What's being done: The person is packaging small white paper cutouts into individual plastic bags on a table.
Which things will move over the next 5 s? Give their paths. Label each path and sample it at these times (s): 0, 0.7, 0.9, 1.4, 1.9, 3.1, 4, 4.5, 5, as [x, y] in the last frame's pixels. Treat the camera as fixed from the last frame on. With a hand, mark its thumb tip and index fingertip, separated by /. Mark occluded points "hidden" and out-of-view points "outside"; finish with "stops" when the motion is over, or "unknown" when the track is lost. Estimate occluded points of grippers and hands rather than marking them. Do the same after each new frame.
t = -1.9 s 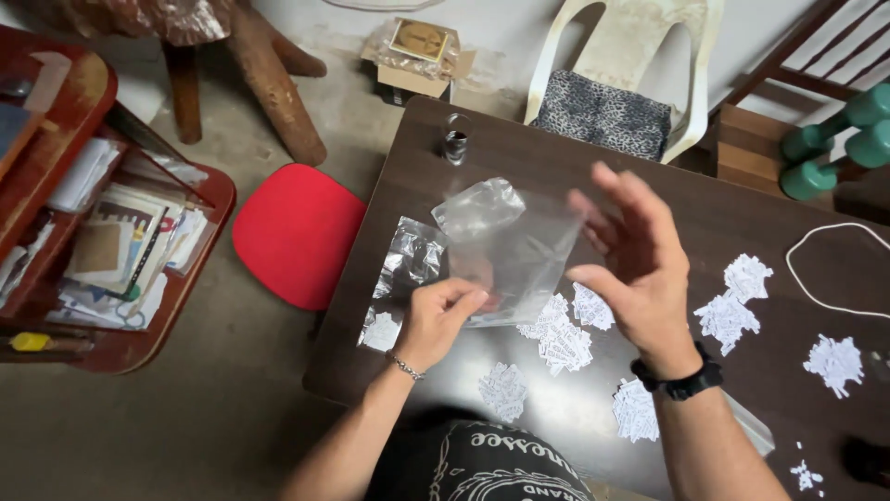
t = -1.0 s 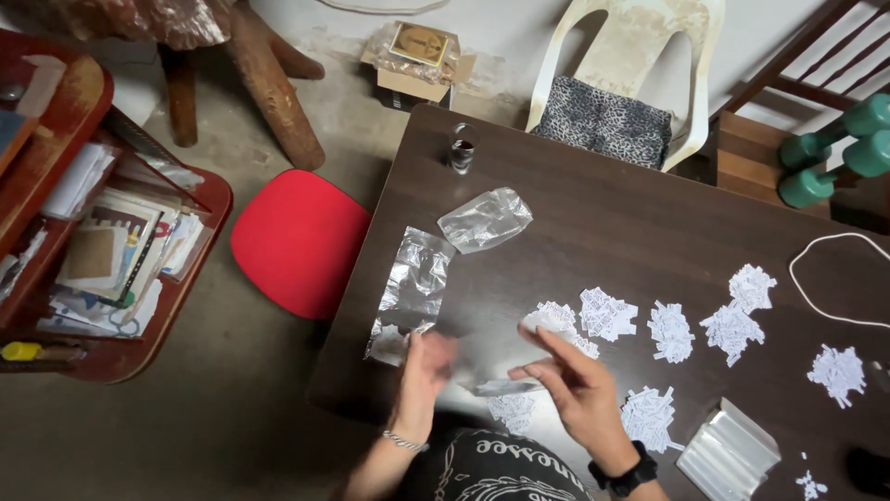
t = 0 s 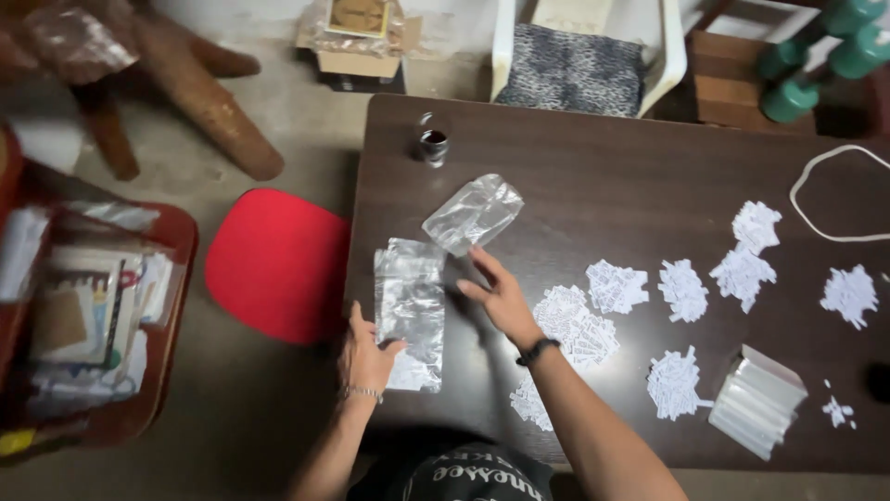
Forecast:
clear plastic bag: hidden hidden hidden hidden [742, 397] [734, 398] [799, 401] outside outside
left hand: [402, 345]/[355, 305] [542, 390]/[538, 365] [645, 420]/[636, 403] [700, 399]/[695, 394] [725, 408]/[711, 381] [729, 394]/[725, 381] [841, 410]/[836, 403] outside/[881, 325] outside
right hand: [458, 284]/[471, 251] [753, 453]/[759, 452] [760, 434]/[790, 428] [749, 416]/[748, 415] [766, 419]/[767, 409] [740, 419]/[755, 398] [745, 419]/[747, 422] [754, 411]/[744, 409] [805, 415]/[791, 413]

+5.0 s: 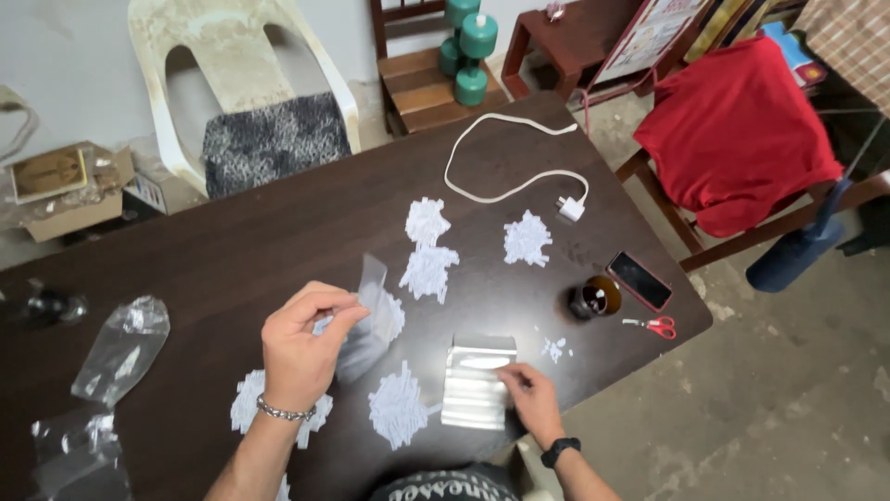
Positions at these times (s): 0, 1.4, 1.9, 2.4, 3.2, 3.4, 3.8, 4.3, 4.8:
clear plastic bag: [362, 323] [336, 356] [272, 337] [240, 379] [231, 419] [228, 448] [229, 448] [218, 461] [257, 388]
left hand: [362, 308]/[356, 311] [315, 363]/[301, 347] [151, 336]/[159, 323] [122, 382]/[81, 348] [239, 410]/[213, 366] [216, 396]/[226, 399] [210, 406]/[226, 404] [195, 411]/[205, 422] [243, 493]/[230, 467]
right hand: [501, 374]/[497, 375] [363, 397]/[358, 275] [370, 337]/[367, 323] [346, 364]/[347, 340] [238, 396]/[240, 378] [234, 377]/[228, 378] [255, 365]/[243, 350] [256, 402]/[246, 402] [308, 371]/[309, 374]

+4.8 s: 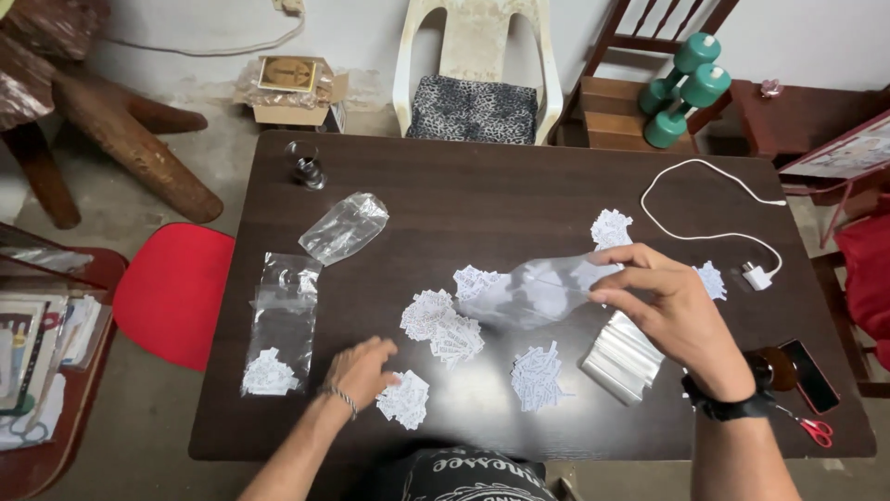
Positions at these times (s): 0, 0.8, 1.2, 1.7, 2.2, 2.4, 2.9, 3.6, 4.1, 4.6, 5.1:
clear plastic bag: [540, 292] [524, 327] [498, 336] [480, 352] [397, 359] [365, 362] [328, 375] [325, 377] [314, 364] [302, 335] [304, 300]
bunch of white paper cutouts: [403, 399] [407, 391] [415, 383] [410, 381] [354, 383] [323, 359] [327, 311] [329, 346] [336, 344] [304, 349] [311, 314]
left hand: [400, 381]/[394, 356] [409, 402]/[385, 370] [416, 400]/[400, 377] [402, 393]/[407, 379] [360, 383]/[346, 368] [331, 359]/[313, 350] [339, 306]/[314, 303] [319, 353]/[326, 351] [331, 347]/[339, 329] [317, 308]/[325, 310] [308, 283]/[316, 285]
right hand: [597, 296]/[592, 300] [570, 338]/[559, 340] [545, 348]/[541, 352] [515, 355]/[512, 353] [416, 364]/[424, 366] [380, 372]/[388, 371] [330, 376]/[329, 377] [317, 379]/[325, 378] [315, 351]/[316, 350] [317, 328]/[322, 325] [309, 304]/[312, 302]

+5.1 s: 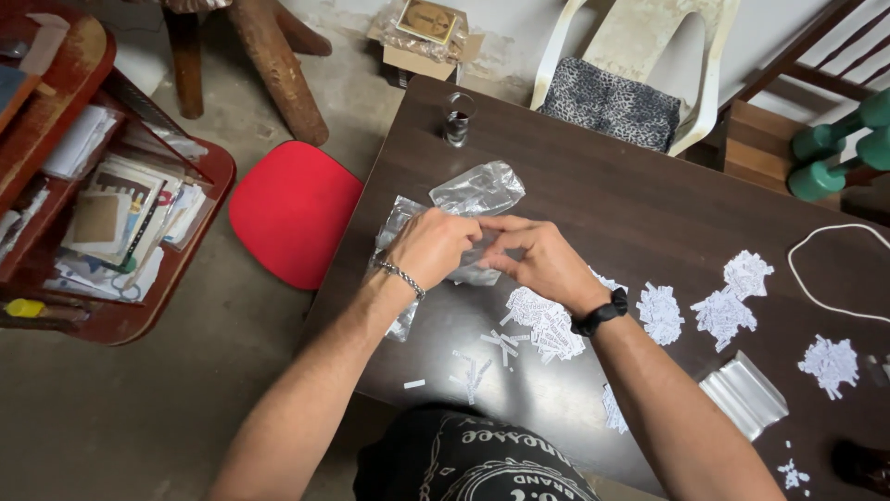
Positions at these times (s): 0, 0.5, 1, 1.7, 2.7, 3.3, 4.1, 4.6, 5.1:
clear plastic bag: [474, 259] [479, 277] [545, 243] [652, 293] [658, 303] [653, 310] [653, 328] [636, 337] [606, 342]
bunch of white paper cutouts: [474, 274] [479, 288] [544, 264] [645, 303] [649, 313] [639, 322] [632, 335] [619, 345] [595, 350]
left hand: [466, 241]/[471, 246] [479, 258]/[488, 265] [489, 341]/[485, 330] [488, 332]/[495, 330] [408, 386]/[408, 363] [495, 356]/[471, 313] [473, 398]/[478, 371] [459, 374]/[451, 342] [446, 368]/[455, 370]
right hand: [478, 265]/[480, 263] [483, 281]/[484, 274] [574, 265]/[578, 264] [687, 325]/[689, 323] [703, 334]/[704, 331] [700, 343]/[701, 336] [700, 368]/[699, 366] [688, 380]/[688, 378] [640, 382]/[634, 383]

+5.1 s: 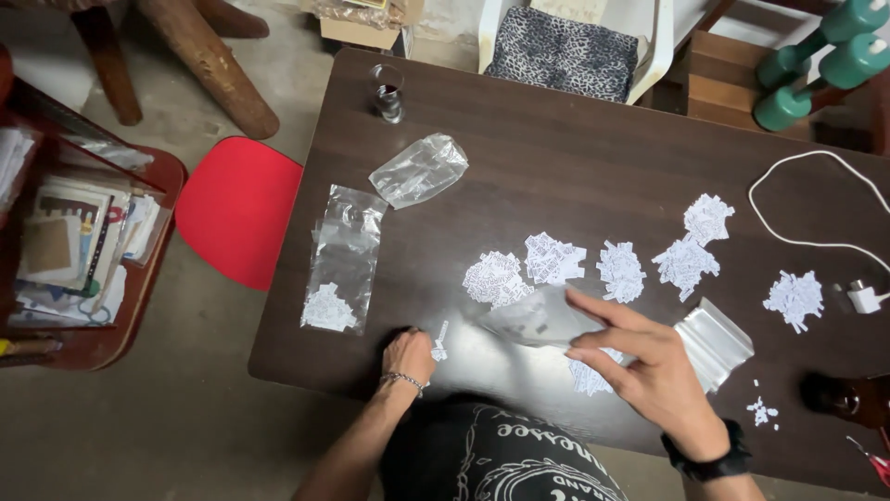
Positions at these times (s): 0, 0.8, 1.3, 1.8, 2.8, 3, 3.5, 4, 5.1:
clear plastic bag: [540, 317] [453, 310] [451, 285] [439, 279] [459, 254] [461, 251] [454, 258] [456, 265] [450, 258]
bunch of white paper cutouts: [528, 327] [448, 323] [448, 302] [438, 297] [455, 278] [458, 273] [451, 280] [452, 286] [447, 280]
left hand: [414, 353]/[424, 353] [404, 292]/[386, 287] [453, 256]/[448, 259] [435, 237]/[427, 253] [420, 340]/[425, 344] [422, 349]/[419, 327] [415, 345]/[423, 338] [398, 307]/[383, 289] [405, 366]/[410, 348]
right hand: [574, 354]/[571, 356] [474, 337]/[477, 334] [465, 295]/[463, 291] [451, 278]/[450, 273] [482, 255]/[483, 253] [480, 257]/[482, 255] [473, 261]/[475, 259] [474, 273]/[474, 270] [472, 268]/[474, 265]

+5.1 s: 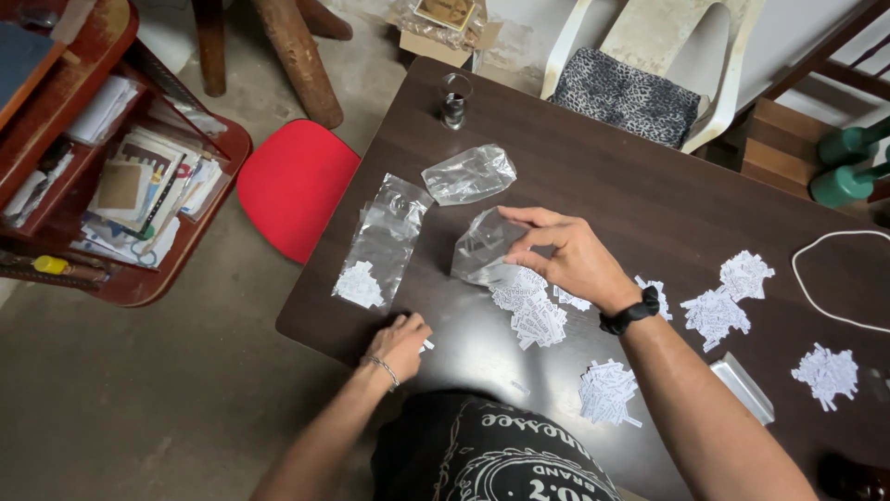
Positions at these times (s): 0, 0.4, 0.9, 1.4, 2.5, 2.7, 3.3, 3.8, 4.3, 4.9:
clear plastic bag: [487, 248] [486, 252] [483, 254] [469, 275] [532, 257] [554, 254] [568, 228] [555, 236] [506, 261] [470, 257]
bunch of white paper cutouts: [480, 267] [479, 271] [476, 273] [467, 291] [529, 264] [547, 261] [556, 242] [544, 251] [500, 276] [455, 285]
left hand: [416, 356]/[424, 340] [411, 347]/[416, 340] [408, 354]/[410, 355] [475, 241]/[457, 215] [514, 396]/[517, 389] [510, 391]/[509, 394] [495, 391]/[505, 396] [487, 365]/[494, 359] [496, 248]/[505, 246] [474, 229]/[484, 227]
right hand: [505, 261]/[507, 258] [504, 266]/[506, 263] [501, 269]/[503, 266] [483, 287]/[482, 283] [554, 286]/[555, 288] [575, 288]/[577, 290] [592, 258]/[591, 260] [576, 264]/[573, 262] [514, 282]/[518, 280] [503, 260]/[504, 255]

